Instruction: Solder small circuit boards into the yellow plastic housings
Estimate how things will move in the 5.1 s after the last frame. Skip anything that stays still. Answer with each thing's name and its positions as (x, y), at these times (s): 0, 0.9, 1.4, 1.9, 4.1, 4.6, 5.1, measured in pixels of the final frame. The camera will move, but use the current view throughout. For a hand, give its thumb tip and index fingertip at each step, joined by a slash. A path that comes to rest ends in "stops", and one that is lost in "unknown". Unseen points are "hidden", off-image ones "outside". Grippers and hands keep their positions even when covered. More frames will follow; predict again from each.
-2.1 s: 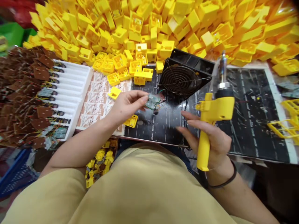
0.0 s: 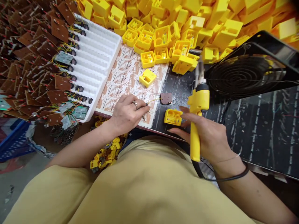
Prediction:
yellow soldering gun: (199, 101) (205, 105) (209, 122) (212, 138) hidden (203, 146) (225, 144)
shallow yellow housing: (173, 117) (165, 120) (165, 119) (163, 119) (165, 119) stops
left hand: (146, 109)/(149, 108) (156, 114)/(155, 115) (158, 117)/(155, 120) (158, 116)/(155, 117) (156, 118)/(154, 120) stops
right hand: (172, 127)/(181, 116) (174, 129)/(182, 122) unknown

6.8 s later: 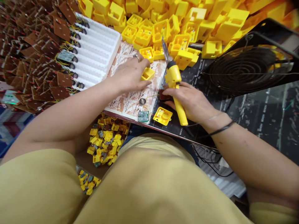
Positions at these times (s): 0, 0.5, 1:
yellow soldering gun: (173, 77) (212, 94) (207, 92)
deep yellow housing: (148, 74) (169, 91) (171, 88)
brown wired circuit board: (163, 95) (177, 103) (171, 98)
left hand: (147, 81)/(149, 70) (179, 77)/(172, 84) (163, 96)/(164, 98)
right hand: (169, 100)/(166, 95) (182, 111)/(180, 105) (176, 110)/(174, 102)

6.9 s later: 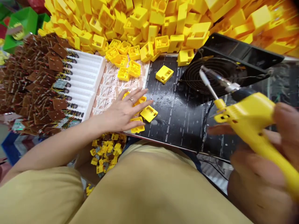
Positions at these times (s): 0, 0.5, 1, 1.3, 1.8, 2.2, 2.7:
yellow soldering gun: hidden (153, 102) (182, 101) (179, 102) (186, 104) (167, 110) (184, 114)
yellow plastic housing: (149, 113) (146, 113) (163, 116) (163, 117) (172, 123) (162, 126) (171, 130)
yellow plastic housing: (137, 126) (137, 125) (137, 127) (137, 127) (153, 121) (152, 123) (158, 126)
yellow plastic housing: hidden (131, 110) (124, 120) (119, 124) (128, 124) (136, 124) (143, 118)
left hand: (142, 121)/(149, 102) (136, 132)/(139, 119) (121, 116)/(125, 110) (122, 131)/(127, 115) (155, 131)/(149, 112) (132, 130)/(139, 114) (129, 124)/(129, 119)

